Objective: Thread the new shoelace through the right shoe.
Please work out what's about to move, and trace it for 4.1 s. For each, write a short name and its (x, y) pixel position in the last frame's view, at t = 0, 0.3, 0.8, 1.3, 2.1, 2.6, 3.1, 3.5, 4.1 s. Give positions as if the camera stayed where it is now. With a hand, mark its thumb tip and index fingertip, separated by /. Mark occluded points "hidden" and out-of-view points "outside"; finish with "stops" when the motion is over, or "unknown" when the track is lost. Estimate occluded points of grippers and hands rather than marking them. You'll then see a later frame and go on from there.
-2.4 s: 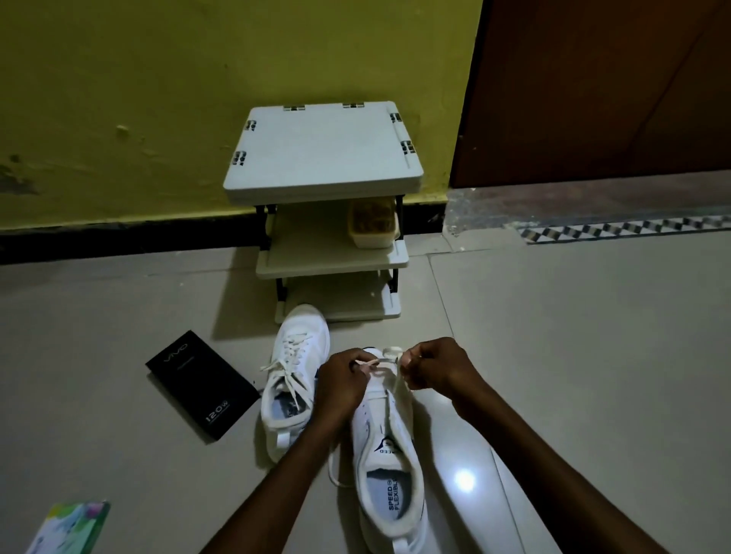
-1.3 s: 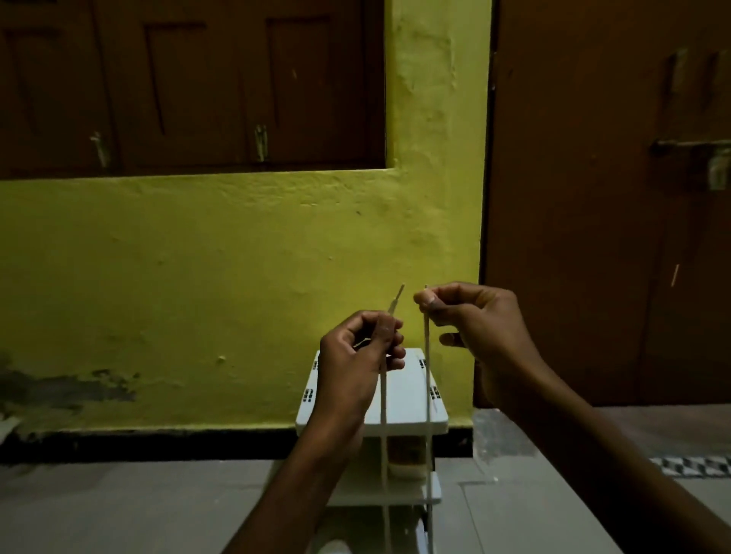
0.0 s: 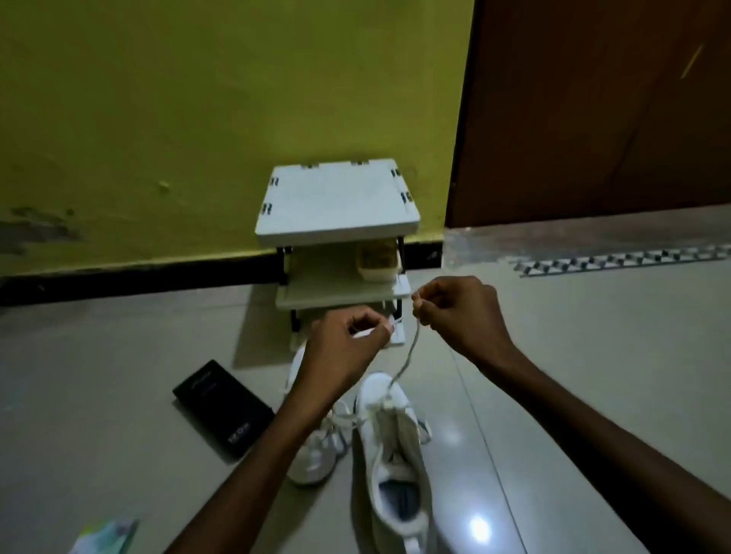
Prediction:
white sneaker: (393, 457) (396, 467) (397, 464) (399, 465) (395, 464) (395, 466) (394, 468) stops
white shoelace: (404, 363) (397, 402) (400, 406) (399, 408) (395, 410) (398, 397) (402, 408) (415, 361) (416, 428)
left hand: (389, 324)/(393, 331) (385, 417)/(391, 421) (390, 426)/(393, 427) (392, 424)/(396, 427) (395, 422)/(397, 422) (376, 346)/(368, 337) (391, 423)/(367, 380) (395, 427)/(380, 397) (383, 421)/(372, 403)
right hand: (413, 301)/(412, 300) (395, 427)/(407, 416) (417, 441)/(402, 428) (407, 441)/(404, 430) (400, 408)/(404, 412) (408, 381)/(419, 395) (407, 406)/(417, 426) (423, 281)/(424, 313) (462, 469)/(471, 465)

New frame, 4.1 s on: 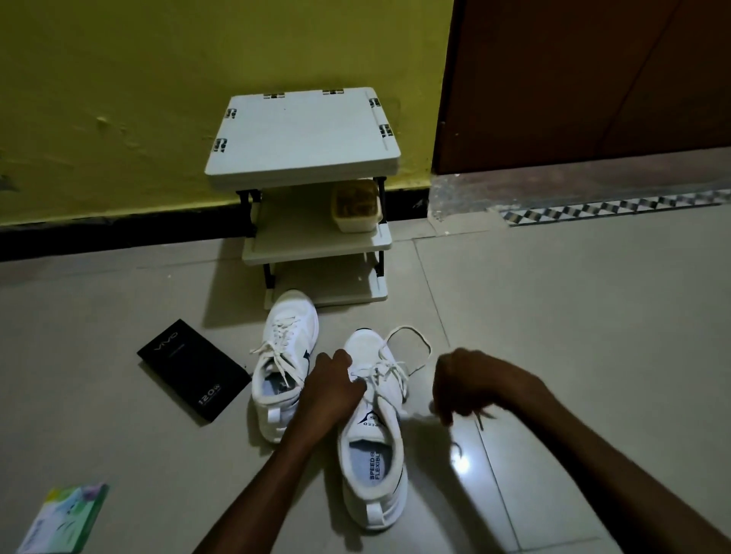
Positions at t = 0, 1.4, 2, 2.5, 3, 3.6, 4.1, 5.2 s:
white shoelace: (395, 383) (433, 378) (434, 378) (437, 378) (442, 378) (335, 313) (376, 377) (358, 375)
left hand: (362, 376)/(351, 358) (346, 388)/(340, 358) (349, 380)/(341, 366) (344, 388)/(349, 365) (356, 376)/(358, 361) (309, 206)/(296, 181) (372, 361)/(351, 369) (355, 327)/(343, 347)
right hand: (442, 422)/(451, 418) (367, 375)/(368, 373) (357, 378)/(358, 375) (363, 381)/(365, 350) (375, 375)/(369, 368) (357, 391)/(387, 407) (360, 387)/(384, 405) (385, 373)/(371, 376)

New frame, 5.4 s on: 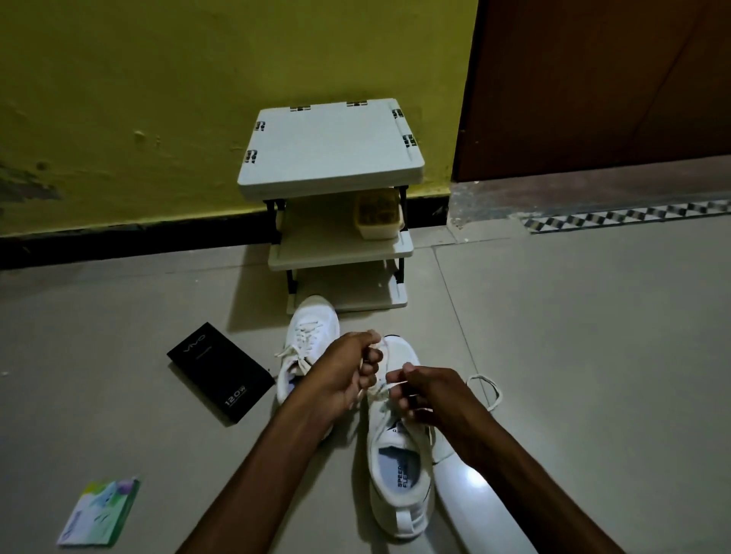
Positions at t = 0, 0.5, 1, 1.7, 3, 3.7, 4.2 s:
white shoelace: (384, 384) (370, 389) (388, 373) (402, 388) (422, 370) (400, 382) (414, 372)
left hand: (375, 338)/(380, 339) (361, 342)/(380, 350) (391, 342)/(407, 345) (390, 382)/(400, 379) (406, 390)/(396, 340) (397, 349)/(402, 330) (404, 413)/(396, 347)
right hand: (405, 370)/(386, 381) (384, 399)/(381, 394) (385, 360)/(384, 367) (420, 414)/(417, 413) (438, 359)/(431, 361) (412, 395)/(421, 399) (427, 352)/(417, 349)

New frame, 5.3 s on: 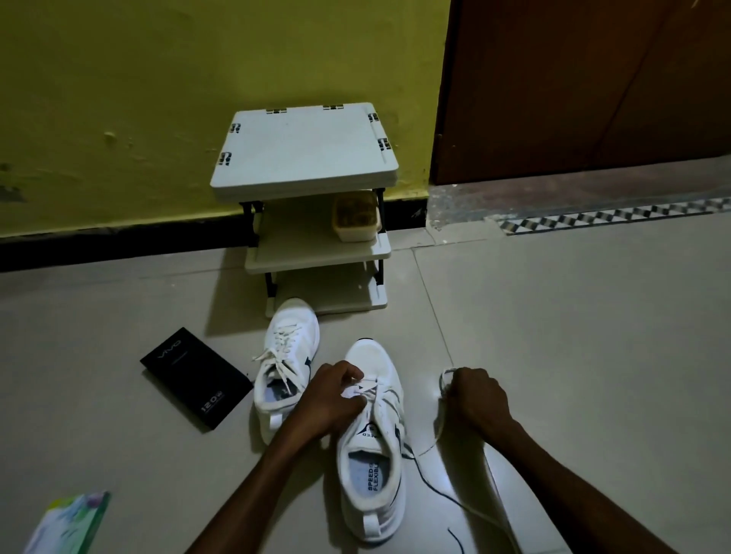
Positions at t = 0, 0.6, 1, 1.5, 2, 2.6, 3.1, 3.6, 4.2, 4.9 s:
white shoelace: (423, 440) (391, 405) (396, 393) (409, 445) (412, 452) (416, 460) (417, 462) (347, 390) (361, 394) (362, 396)
left hand: (361, 398)/(362, 376) (355, 401)/(351, 404) (351, 399)/(350, 402) (346, 392)/(350, 400) (346, 393)/(350, 399) (341, 390)/(352, 398) (353, 389)/(351, 397) (316, 331)/(317, 341) (354, 386)/(355, 400) (359, 377)/(356, 400)
right hand: (449, 390)/(456, 388) (379, 381)/(375, 382) (362, 353)/(362, 351) (368, 387)/(366, 387) (358, 394)/(364, 389) (359, 384)/(370, 389) (364, 390)/(361, 389) (358, 419)/(374, 426) stops

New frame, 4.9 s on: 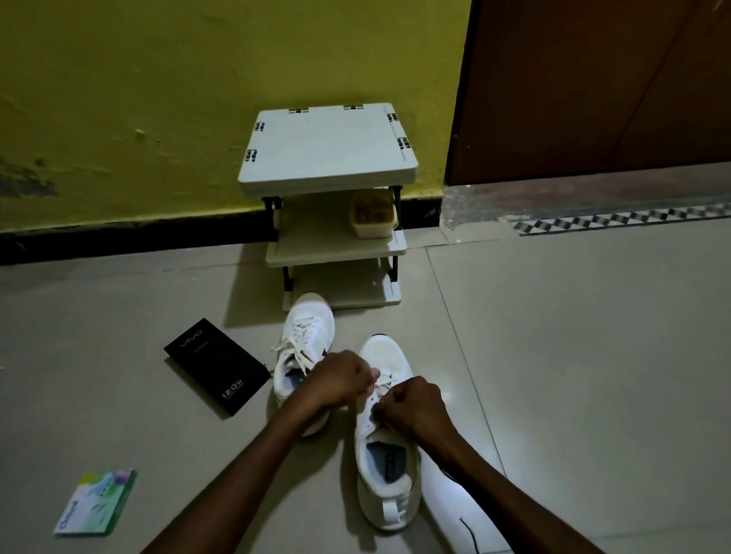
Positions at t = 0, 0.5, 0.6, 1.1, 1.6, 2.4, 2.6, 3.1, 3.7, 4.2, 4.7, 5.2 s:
white shoelace: (379, 385) (370, 367) (363, 361) (358, 357) (374, 358) (384, 386) (388, 386) (396, 389) (394, 389) (416, 344) (394, 383) (398, 382)
left hand: (377, 367)/(373, 389) (353, 316)/(370, 328) (353, 314)/(374, 319) (355, 319)/(377, 318) (345, 310)/(359, 337) (374, 375)/(379, 382) (378, 385)/(384, 388) (387, 396)/(397, 396) (394, 391)/(396, 390) (387, 392)/(394, 385) (393, 393)/(374, 381) (379, 391)/(369, 379)
right hand: (378, 411)/(392, 418) (376, 396)/(378, 398) (374, 380)/(371, 375) (349, 371)/(357, 369) (394, 353)/(388, 358) (383, 420)/(395, 405) (398, 407)/(399, 411) (422, 418)/(405, 407) (404, 397)/(405, 402) (445, 263)/(439, 256) (400, 382)/(412, 403) (409, 368)/(416, 389)

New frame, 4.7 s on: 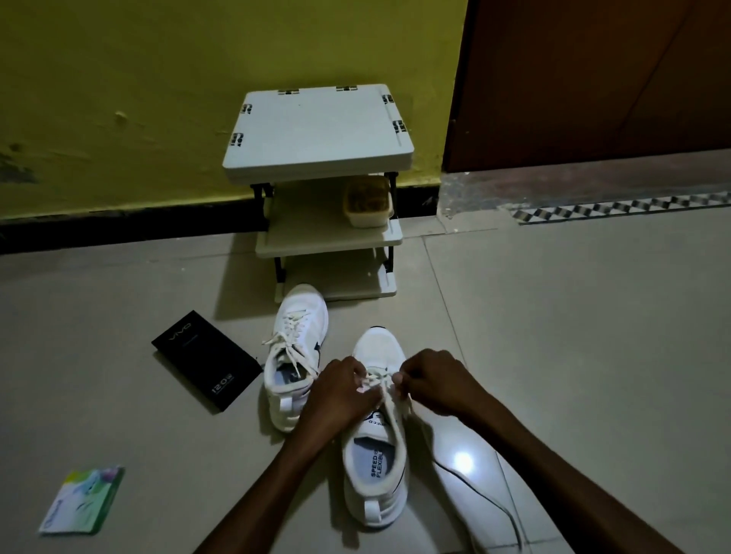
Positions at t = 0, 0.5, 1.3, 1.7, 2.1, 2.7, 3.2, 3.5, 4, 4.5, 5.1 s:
white shoelace: (388, 379) (392, 380) (419, 436) (442, 422) (404, 389) (404, 367) (383, 382) (378, 379) (389, 381) (366, 385) (364, 388)
left hand: (387, 389)/(368, 376) (373, 386)/(363, 374) (366, 382)/(372, 374) (405, 375)/(412, 365) (392, 329)/(392, 326) (387, 342)/(398, 371) (366, 356)/(375, 373) (361, 354)/(362, 360) (374, 380)/(355, 380) (348, 392)/(356, 401) (351, 393)/(356, 399)
right hand: (395, 378)/(407, 399) (403, 365)/(411, 386) (411, 410)/(423, 410) (404, 362)/(413, 375) (429, 395)/(423, 398) (420, 288)/(397, 298) (384, 354)/(376, 334) (380, 362)/(382, 363) (393, 354)/(388, 354) (376, 392)/(373, 392) (378, 395)/(366, 387)

